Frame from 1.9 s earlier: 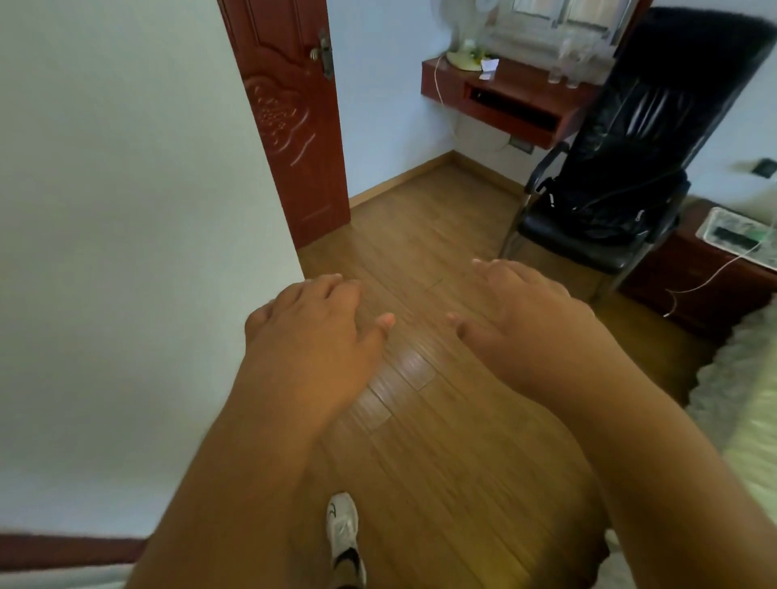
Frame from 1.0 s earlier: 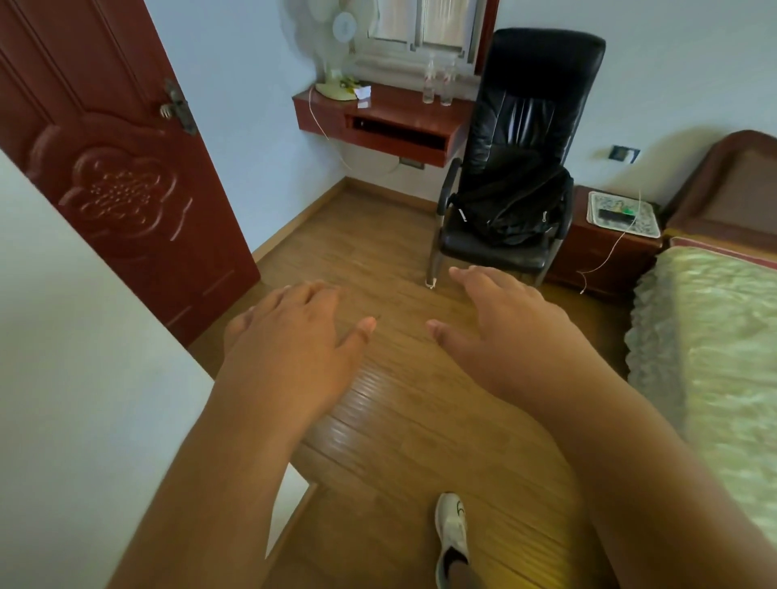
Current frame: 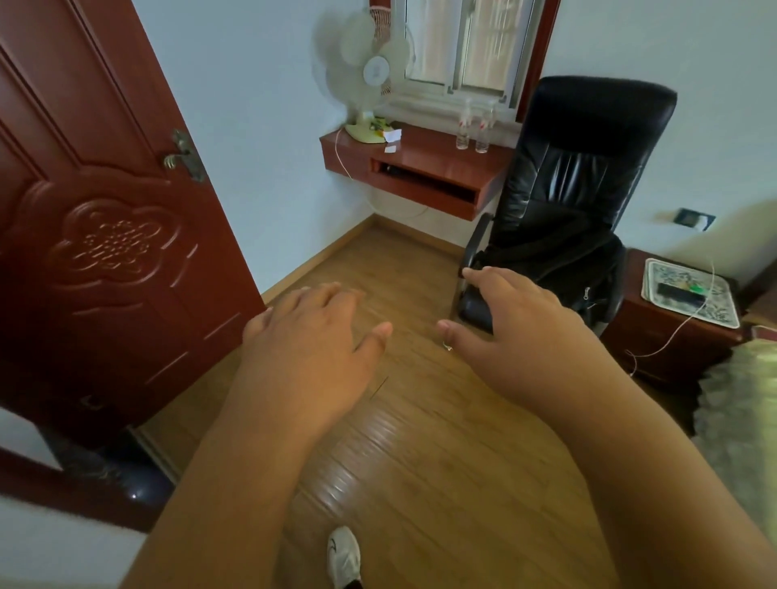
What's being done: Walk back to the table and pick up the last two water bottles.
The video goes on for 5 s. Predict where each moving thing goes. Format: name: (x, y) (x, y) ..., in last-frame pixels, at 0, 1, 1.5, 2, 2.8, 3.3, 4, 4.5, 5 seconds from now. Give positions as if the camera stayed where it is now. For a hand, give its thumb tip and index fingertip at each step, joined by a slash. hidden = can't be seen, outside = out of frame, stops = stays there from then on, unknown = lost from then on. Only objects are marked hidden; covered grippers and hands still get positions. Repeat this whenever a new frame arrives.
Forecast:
left hand: (387, 319)/(363, 285) (356, 183)/(353, 172) (389, 130)/(379, 121) (399, 119)/(388, 113) (362, 85)/(359, 83) (367, 76)/(362, 74) (422, 56)/(419, 56) (449, 52)/(451, 53) (459, 60)/(461, 60)
right hand: (434, 320)/(465, 260) (382, 192)/(411, 168) (413, 130)/(433, 108) (420, 116)/(433, 99) (376, 87)/(393, 76) (381, 76)/(396, 66) (433, 57)/(445, 52) (461, 55)/(477, 50) (471, 62)/(486, 58)

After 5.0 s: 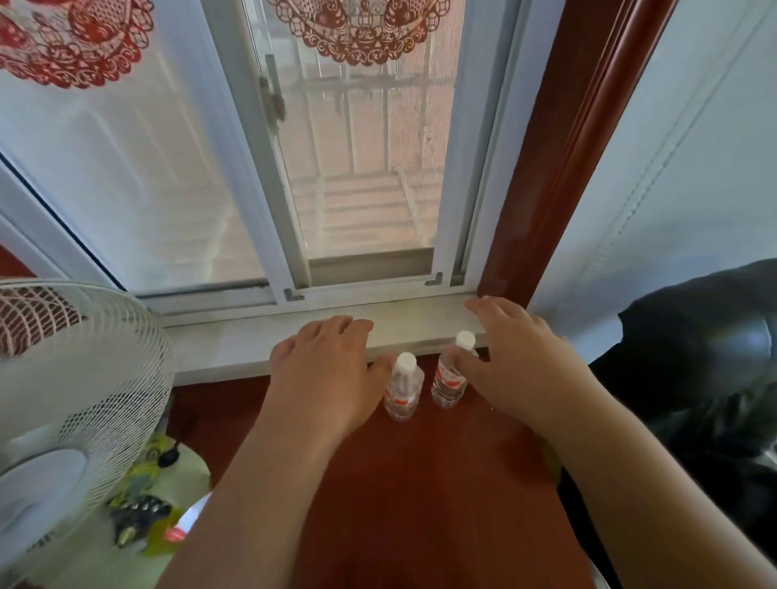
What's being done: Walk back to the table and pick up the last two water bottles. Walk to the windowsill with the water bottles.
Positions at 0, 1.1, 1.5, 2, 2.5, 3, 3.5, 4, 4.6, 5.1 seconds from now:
clear water bottle with white cap: (404, 389) (411, 387) (413, 389) (426, 361) (444, 349) (484, 368) (655, 532) outside hidden hidden
clear water bottle with white cap: (452, 373) (449, 374) (452, 378) (475, 381) (504, 343) (545, 390) outside outside hidden hidden
left hand: (392, 346)/(371, 314) (417, 368)/(404, 347) (414, 371)/(414, 354) (429, 336)/(428, 307) (451, 304)/(452, 262) (510, 328)/(533, 282) (751, 528)/outside unknown
right hand: (444, 342)/(465, 291) (464, 352)/(454, 333) (467, 364)/(457, 346) (480, 353)/(477, 344) (511, 313)/(514, 293) (572, 353)/(587, 319) outside unknown

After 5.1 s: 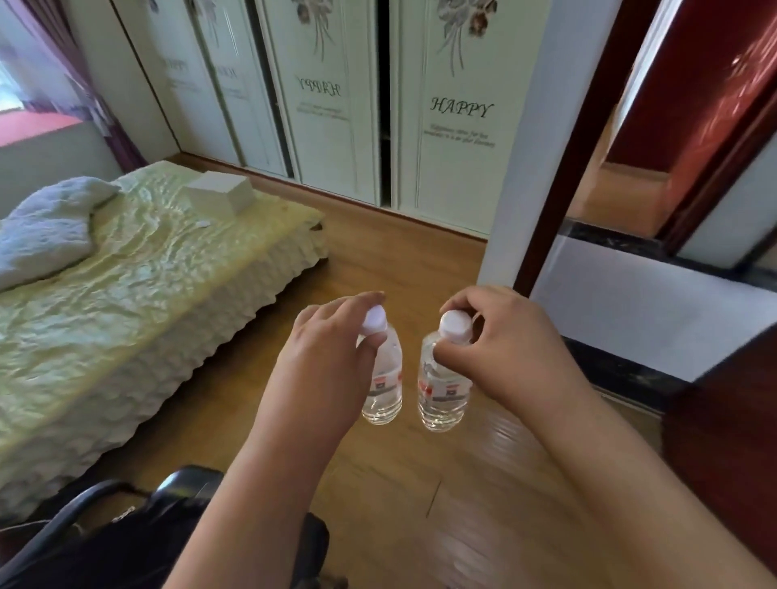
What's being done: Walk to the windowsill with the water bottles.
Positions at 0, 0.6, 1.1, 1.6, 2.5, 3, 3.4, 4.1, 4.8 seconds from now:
clear water bottle with white cap: (382, 373) (358, 312) (386, 231) (367, 207) (296, 170) (323, 132) (345, 114) (327, 91) (322, 76)
clear water bottle with white cap: (444, 379) (420, 316) (425, 231) (401, 205) (326, 170) (347, 133) (366, 116) (344, 93) (339, 82)
left hand: (376, 332)/(380, 291) (356, 274)/(359, 241) (380, 203)/(378, 174) (361, 181)/(360, 157) (292, 151)/(294, 133) (318, 118)/(320, 101) (340, 103)/(341, 87) (324, 82)/(327, 68) (320, 65)/(322, 53)
right hand: (438, 347)/(442, 320) (413, 285)/(420, 263) (415, 210)/(417, 191) (394, 188)/(396, 171) (324, 156)/(327, 143) (342, 124)/(345, 111) (361, 108)/(362, 96) (344, 84)/(348, 76) (338, 73)/(340, 66)

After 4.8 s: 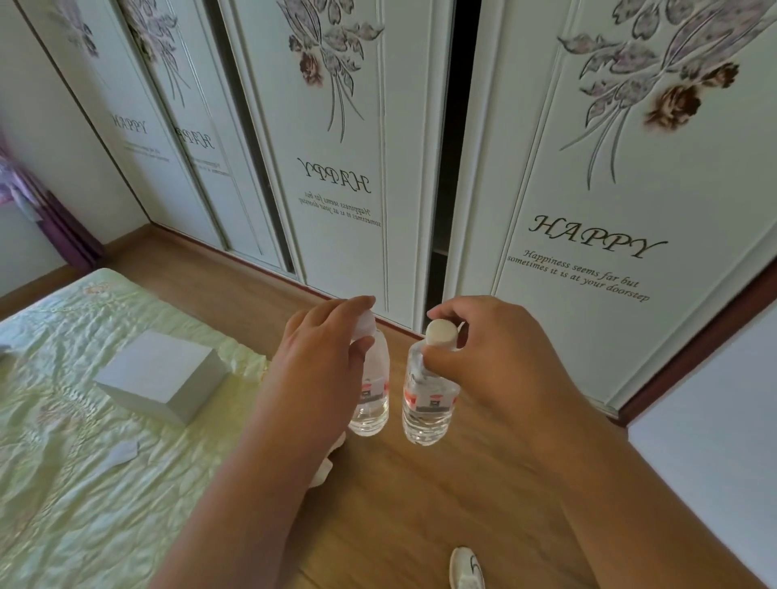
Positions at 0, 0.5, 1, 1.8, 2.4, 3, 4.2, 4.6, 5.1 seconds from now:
clear water bottle with white cap: (371, 383) (420, 283) (413, 257) (342, 184) (304, 155) (301, 148) (211, 129) (194, 113) (177, 111)
clear water bottle with white cap: (431, 390) (461, 280) (447, 251) (366, 180) (328, 151) (322, 145) (231, 122) (210, 110) (196, 112)
left hand: (363, 335)/(370, 291) (407, 254)/(404, 220) (400, 235)/(399, 208) (335, 168)/(335, 145) (294, 142)/(286, 123) (289, 134)/(278, 121) (202, 117)/(193, 106) (183, 103)/(172, 92) (166, 101)/(155, 92)
right hand: (426, 356)/(430, 322) (449, 262)/(444, 235) (438, 236)/(434, 218) (361, 166)/(362, 152) (320, 142)/(315, 132) (312, 137)/(304, 129) (222, 114)/(216, 106) (201, 105)/(194, 96) (184, 107)/(178, 98)

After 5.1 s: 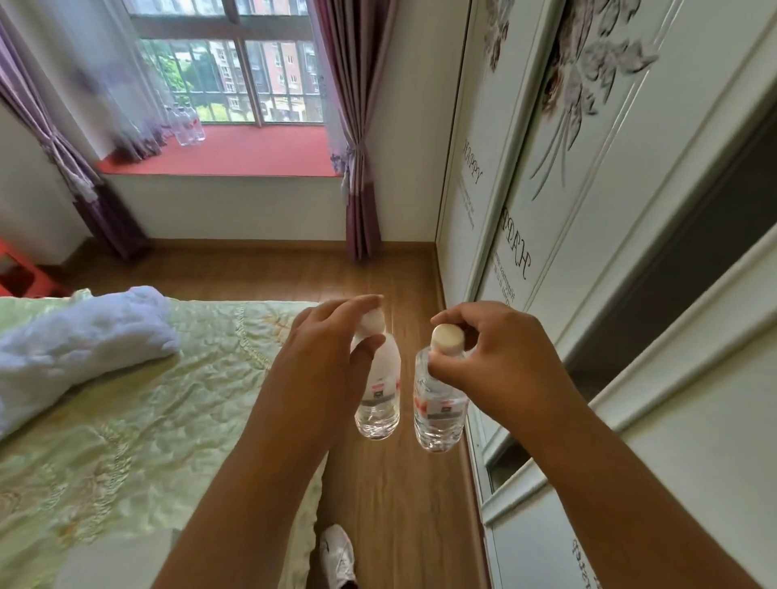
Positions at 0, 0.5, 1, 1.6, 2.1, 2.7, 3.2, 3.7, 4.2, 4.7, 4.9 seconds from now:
clear water bottle with white cap: (380, 383) (347, 238) (327, 201) (363, 147) (368, 129) (330, 101) (302, 94) (300, 80) (287, 81) (239, 71) (216, 74)
clear water bottle with white cap: (441, 396) (389, 244) (363, 205) (392, 146) (391, 127) (349, 100) (321, 90) (315, 79) (302, 80) (252, 75) (230, 77)
left hand: (379, 338)/(378, 295) (349, 211)/(352, 182) (330, 176)/(332, 156) (359, 131)/(358, 113) (364, 112)/(366, 97) (328, 89)/(331, 73) (297, 84)/(296, 69) (292, 74)/(287, 61) (280, 76)/(276, 64) (233, 66)/(230, 53) (210, 70)/(206, 56)
right hand: (423, 361)/(429, 326) (383, 225)/(397, 195) (360, 190)/(369, 169) (385, 136)/(389, 121) (386, 117)/(390, 104) (348, 89)/(352, 80) (316, 83)/(317, 74) (308, 73)/(305, 66) (296, 74)/(293, 68) (247, 69)/(245, 63) (228, 70)/(224, 64)

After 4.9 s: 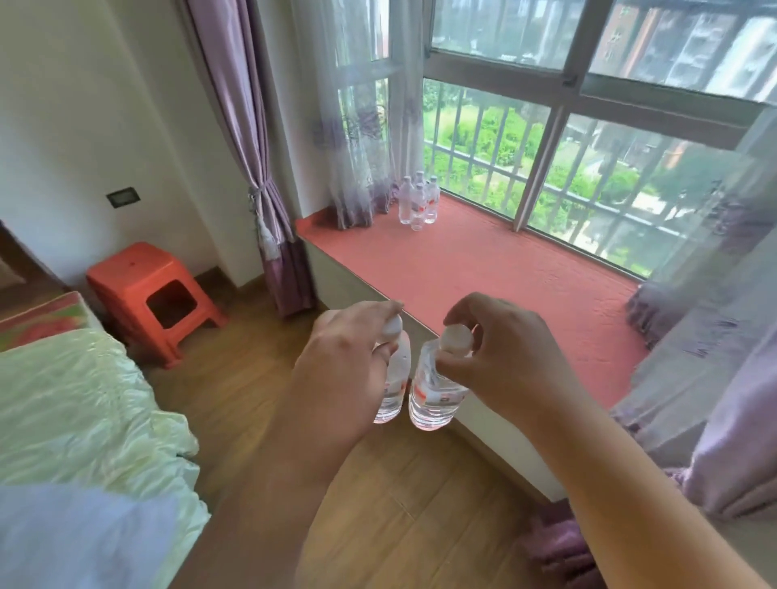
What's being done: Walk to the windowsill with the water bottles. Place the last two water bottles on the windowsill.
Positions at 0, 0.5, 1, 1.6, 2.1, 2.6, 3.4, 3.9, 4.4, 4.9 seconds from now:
clear water bottle with white cap: (393, 374) (308, 312) (331, 212) (331, 178) (299, 141) (284, 141) (322, 113) (357, 121) (372, 144) (385, 177)
clear water bottle with white cap: (438, 383) (349, 315) (356, 223) (355, 186) (322, 150) (305, 148) (337, 121) (368, 127) (385, 149) (393, 178)
left hand: (386, 350)/(400, 303) (301, 284)/(308, 252) (323, 199)/(326, 175) (329, 164)/(332, 144) (301, 132)/(306, 112) (287, 131)/(293, 114) (325, 105)/(332, 92) (359, 117)/(369, 107) (374, 142)/(383, 135) (385, 174)/(393, 171)
right hand: (445, 355)/(447, 329) (349, 293)/(349, 274) (353, 211)/(353, 197) (352, 173)/(353, 159) (326, 140)/(329, 128) (309, 138)/(312, 128) (338, 113)/(342, 106) (372, 123)/(378, 116) (390, 147)/(394, 144) (397, 177)/(398, 175)

